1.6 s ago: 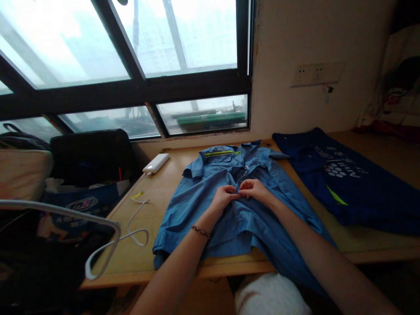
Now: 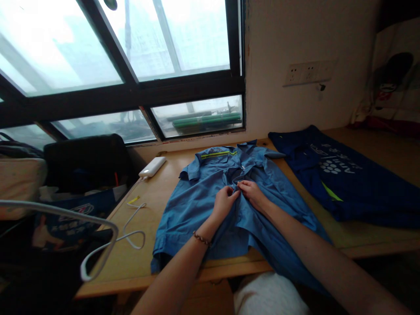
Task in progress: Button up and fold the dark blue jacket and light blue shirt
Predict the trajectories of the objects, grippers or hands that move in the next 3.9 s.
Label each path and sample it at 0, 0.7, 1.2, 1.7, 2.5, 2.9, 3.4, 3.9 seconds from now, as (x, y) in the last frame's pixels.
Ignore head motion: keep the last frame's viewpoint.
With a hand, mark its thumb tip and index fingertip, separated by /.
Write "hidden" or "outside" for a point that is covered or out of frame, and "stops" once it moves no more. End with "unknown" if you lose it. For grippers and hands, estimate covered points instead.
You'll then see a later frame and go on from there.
light blue shirt: (238, 197) (238, 196) (238, 196) (237, 197) (235, 188) (233, 188) (234, 187) (235, 183)
left hand: (239, 191)/(235, 194) (240, 193)/(235, 195) (240, 192)/(236, 194) (227, 187)/(224, 188) (233, 190)/(227, 192) (234, 196)/(233, 194) (234, 191)/(232, 192) (242, 197)/(246, 187)
right hand: (237, 184)/(237, 188) (238, 187)/(240, 189) (240, 187)/(244, 186) (248, 178)/(253, 177) (237, 189)/(236, 190) (234, 193)/(234, 192) (235, 190)/(237, 189) (243, 180)/(242, 183)

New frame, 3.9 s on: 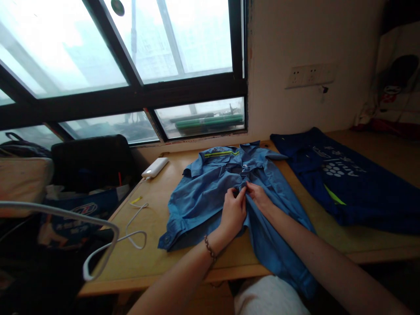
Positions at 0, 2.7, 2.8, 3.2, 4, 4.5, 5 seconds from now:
light blue shirt: (236, 185) hidden (177, 163) stops
dark blue jacket: (342, 178) (342, 178) (347, 175) (338, 188) (274, 226) (268, 235) (263, 225)
right hand: (244, 182)/(244, 185) (271, 188)/(268, 178) (295, 184)/(305, 172) (310, 206)/(298, 200) (408, 269)/(387, 251) (412, 245)/(395, 239) (308, 155)/(305, 150)

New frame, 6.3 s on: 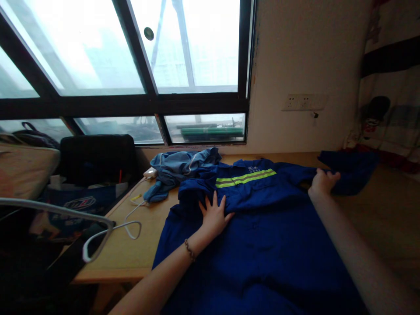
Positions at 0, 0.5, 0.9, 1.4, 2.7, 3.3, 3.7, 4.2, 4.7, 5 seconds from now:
dark blue jacket: (256, 227) (252, 222) (250, 219) (248, 216) (245, 216) (246, 217) (246, 217) (245, 214) stops
left hand: (234, 213)/(226, 195) (218, 194)/(218, 187) (233, 185)/(235, 184) (236, 189)/(235, 187) (238, 185)/(239, 185) (245, 192)/(244, 183) (249, 192)/(242, 181) (237, 194)/(237, 182) (239, 189)/(237, 185) (243, 192)/(241, 190)
right hand: (318, 169)/(334, 166) (240, 194)/(242, 185) (240, 199)/(243, 189) (241, 184)/(239, 182) (240, 182)/(240, 182) (242, 180)/(243, 182) (248, 176)/(249, 179) (250, 174)/(246, 168) (242, 189)/(240, 186) (242, 188)/(242, 186)

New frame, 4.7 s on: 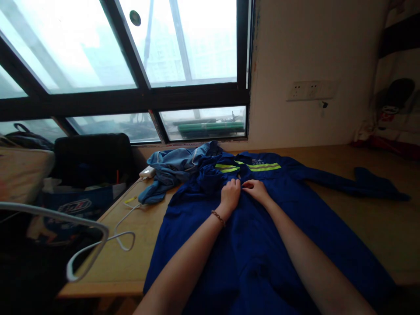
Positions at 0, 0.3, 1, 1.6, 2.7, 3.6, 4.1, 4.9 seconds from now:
left hand: (240, 189)/(238, 185) (245, 193)/(242, 190) (241, 194)/(238, 192) (252, 201)/(249, 188) (250, 202)/(247, 191) (247, 204)/(244, 201) (247, 204)/(243, 202) (250, 204)/(253, 204)
right hand: (244, 189)/(241, 186) (243, 188)/(243, 186) (242, 188)/(242, 187) (245, 182)/(248, 185) (251, 175)/(251, 179) (246, 200)/(247, 200) (246, 199)/(248, 198) (248, 192)/(250, 197)

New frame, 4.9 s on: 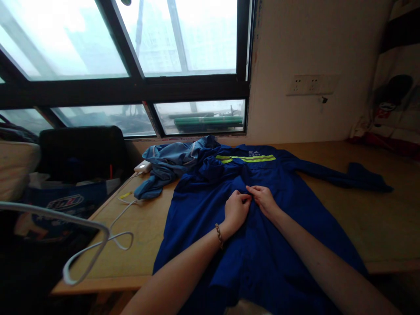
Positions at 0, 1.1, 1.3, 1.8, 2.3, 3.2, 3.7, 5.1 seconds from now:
dark blue jacket: (250, 213) (250, 212) (251, 211) (248, 202) (248, 204) (250, 202) stops
left hand: (250, 198)/(252, 199) (252, 200)/(252, 195) (247, 201)/(240, 190) (241, 185)/(238, 178) (244, 205)/(242, 205) (246, 201)/(250, 197) (245, 210)/(250, 198) (246, 202)/(240, 200)
right hand: (247, 187)/(250, 192) (253, 185)/(258, 184) (265, 177)/(269, 178) (247, 190)/(245, 192) (244, 201)/(244, 198) (246, 194)/(247, 193) (246, 193)/(247, 195) (251, 186)/(250, 187)

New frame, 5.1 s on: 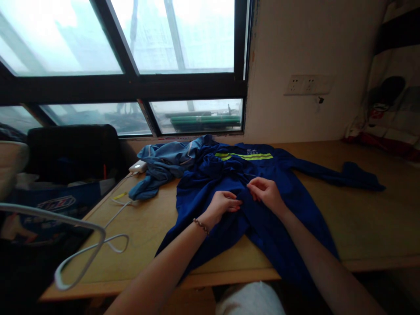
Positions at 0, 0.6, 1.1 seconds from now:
left hand: (243, 202)/(237, 200) (243, 204)/(238, 199) (247, 197)/(246, 196)
right hand: (248, 186)/(248, 187) (242, 196)/(244, 200) (247, 192)/(248, 195)

